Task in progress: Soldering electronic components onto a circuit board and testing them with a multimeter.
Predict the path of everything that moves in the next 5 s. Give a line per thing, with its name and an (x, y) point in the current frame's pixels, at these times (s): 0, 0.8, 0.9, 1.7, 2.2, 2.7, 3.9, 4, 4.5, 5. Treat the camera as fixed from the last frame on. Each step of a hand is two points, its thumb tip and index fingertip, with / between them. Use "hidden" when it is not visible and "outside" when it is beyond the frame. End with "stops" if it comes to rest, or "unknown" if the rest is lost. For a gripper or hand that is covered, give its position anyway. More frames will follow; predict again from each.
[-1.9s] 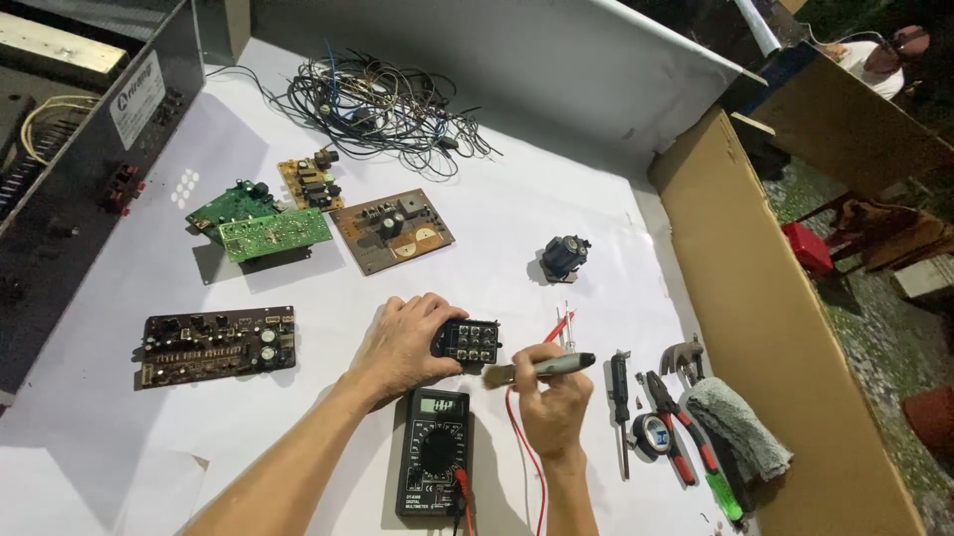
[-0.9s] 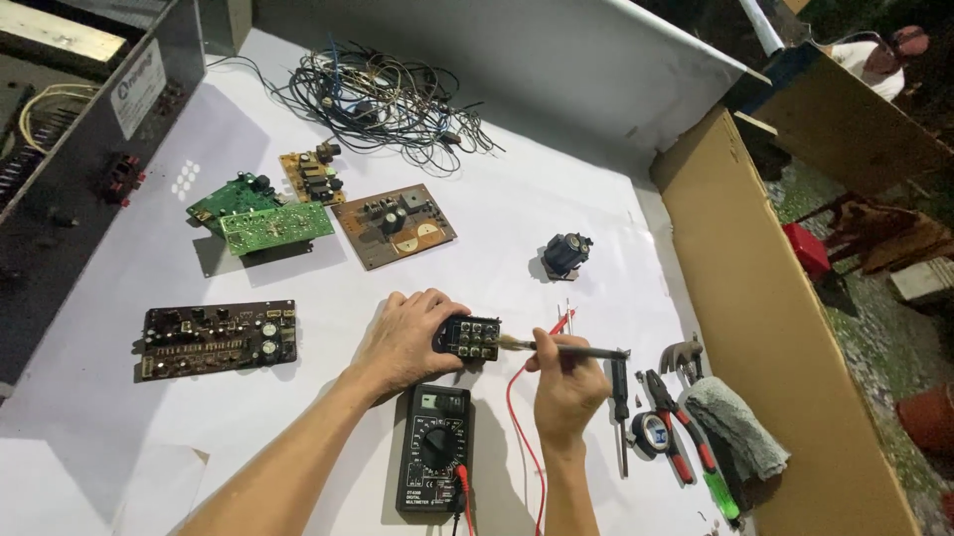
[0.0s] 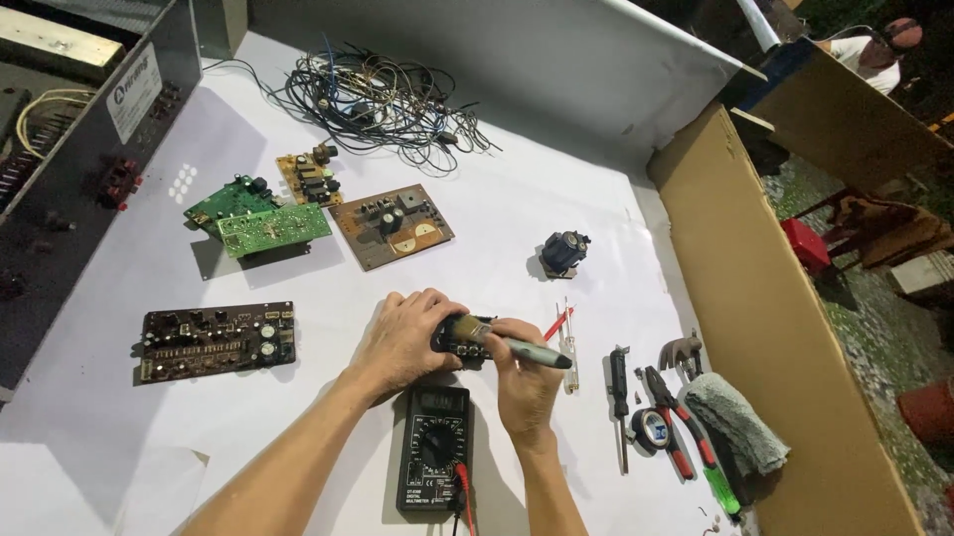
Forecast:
small paintbrush with grey handle: (511, 344) (499, 356) (506, 355) (525, 360) (518, 357) (515, 340) (517, 344) (514, 342) (505, 339) (550, 335)
right hand: (483, 334)/(494, 330) (481, 346)/(479, 346) (490, 343)/(484, 344) (509, 344)/(501, 349) (502, 342)/(496, 341) (491, 330)/(494, 326) (499, 337)/(499, 336) (491, 328)/(493, 332) (479, 329)/(484, 324) (533, 316)/(530, 327)

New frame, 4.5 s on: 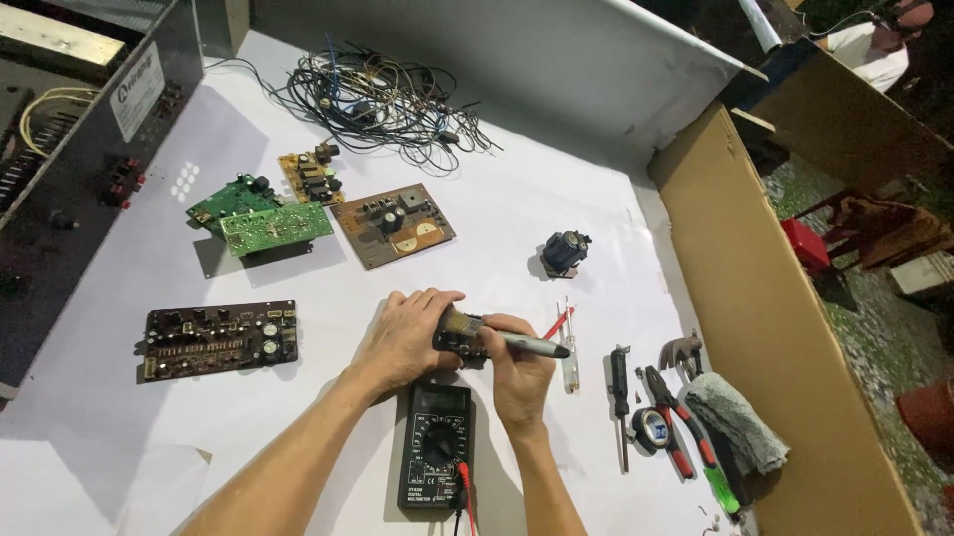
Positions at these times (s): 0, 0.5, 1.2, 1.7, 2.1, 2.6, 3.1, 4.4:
small paintbrush with grey handle: (507, 338) (551, 335) (554, 338) (526, 341) (511, 336) (562, 350) (549, 354) (523, 349)
right hand: (481, 329)/(486, 323) (534, 316)/(531, 326) (540, 323)/(537, 336) (508, 324)/(504, 333) (490, 322)/(493, 321) (548, 329)/(541, 343) (538, 339)/(529, 346) (505, 337)/(499, 347)

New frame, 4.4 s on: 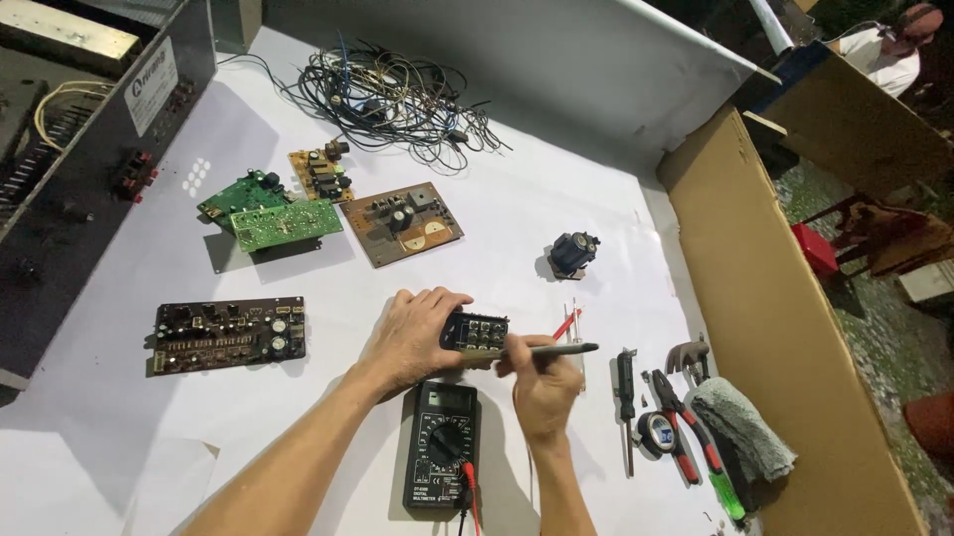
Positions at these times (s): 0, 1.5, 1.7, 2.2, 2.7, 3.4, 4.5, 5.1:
small paintbrush with grey handle: (531, 351) (516, 370) (506, 356) (506, 360) (503, 365) (514, 367) (552, 370) (582, 356)
left hand: (472, 352)/(471, 302) (472, 359)/(467, 315) (461, 361)/(466, 324) (457, 361)/(471, 311) (457, 358)/(469, 315) stops
right hand: (513, 339)/(506, 348) (500, 357)/(494, 370) (488, 348)/(487, 334) (489, 352)/(489, 342) (485, 355)/(480, 352) (502, 352)/(497, 356) (538, 354)/(528, 360) (566, 337)/(560, 355)

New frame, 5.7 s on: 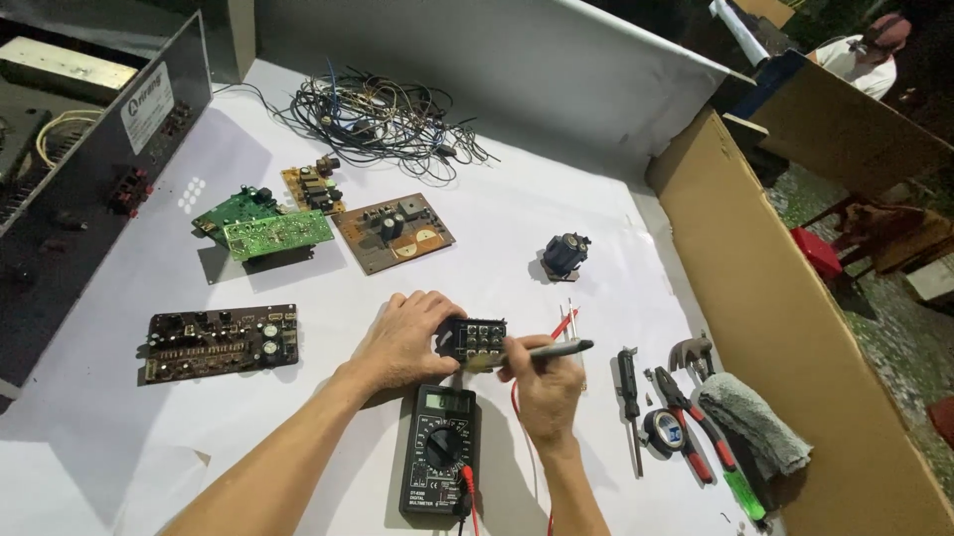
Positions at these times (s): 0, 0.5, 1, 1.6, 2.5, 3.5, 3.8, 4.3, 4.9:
small paintbrush with grey handle: (529, 354) (555, 352) (566, 347) (508, 352) (532, 342) (565, 355) (557, 354) (536, 360) (541, 354)
right hand: (510, 340)/(508, 353) (540, 343)/(535, 343) (551, 330)/(548, 336) (487, 346)/(486, 335) (516, 325)/(514, 332) (555, 343)/(545, 357) (542, 341)/(534, 349) (518, 347)/(508, 358) (525, 342)/(516, 340)

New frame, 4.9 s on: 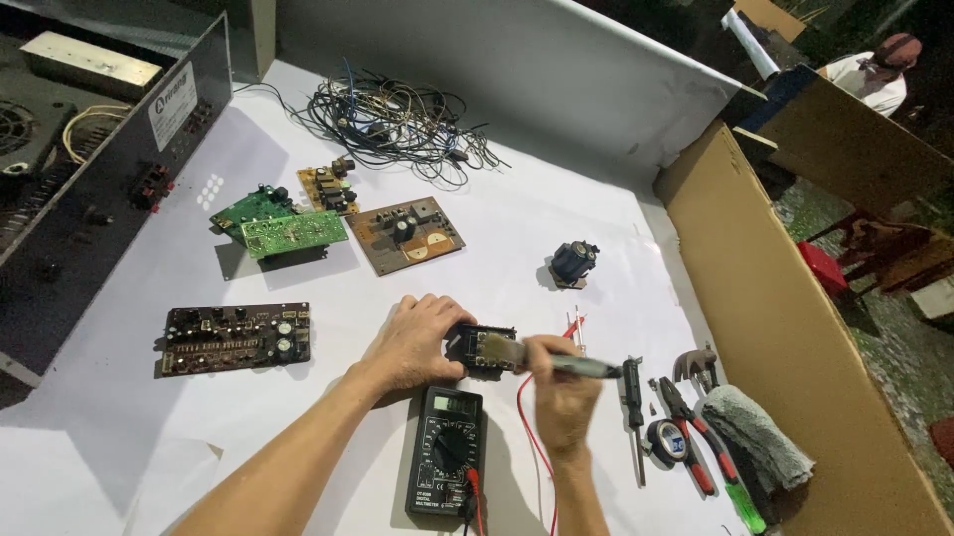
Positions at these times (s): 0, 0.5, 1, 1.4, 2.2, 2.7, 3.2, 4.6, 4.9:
small paintbrush with grey handle: (550, 360) (522, 363) (515, 368) (512, 376) (506, 369) (511, 373) (561, 355) (577, 354) (535, 345)
right hand: (534, 348)/(525, 345) (506, 348)/(501, 348) (497, 351)/(493, 345) (496, 357)/(492, 370) (488, 354)/(483, 350) (484, 355)/(481, 357) (541, 337)/(539, 344) (564, 335)/(556, 350) (515, 332)/(510, 333)

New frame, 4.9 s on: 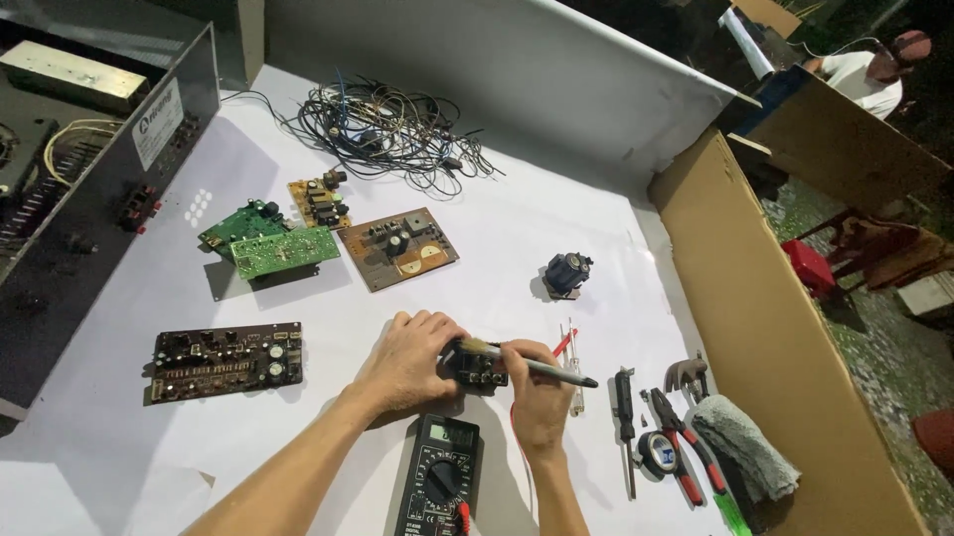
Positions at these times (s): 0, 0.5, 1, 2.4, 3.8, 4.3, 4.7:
small paintbrush with grey handle: (528, 363) (524, 378) (508, 380) (553, 369) (548, 384) (574, 382) (554, 374)
right hand: (508, 350)/(503, 350) (504, 361)/(500, 358) (484, 365)/(481, 365) (535, 357)/(527, 364) (530, 369)/(517, 381) (558, 363)/(544, 378) (538, 358)/(526, 368)

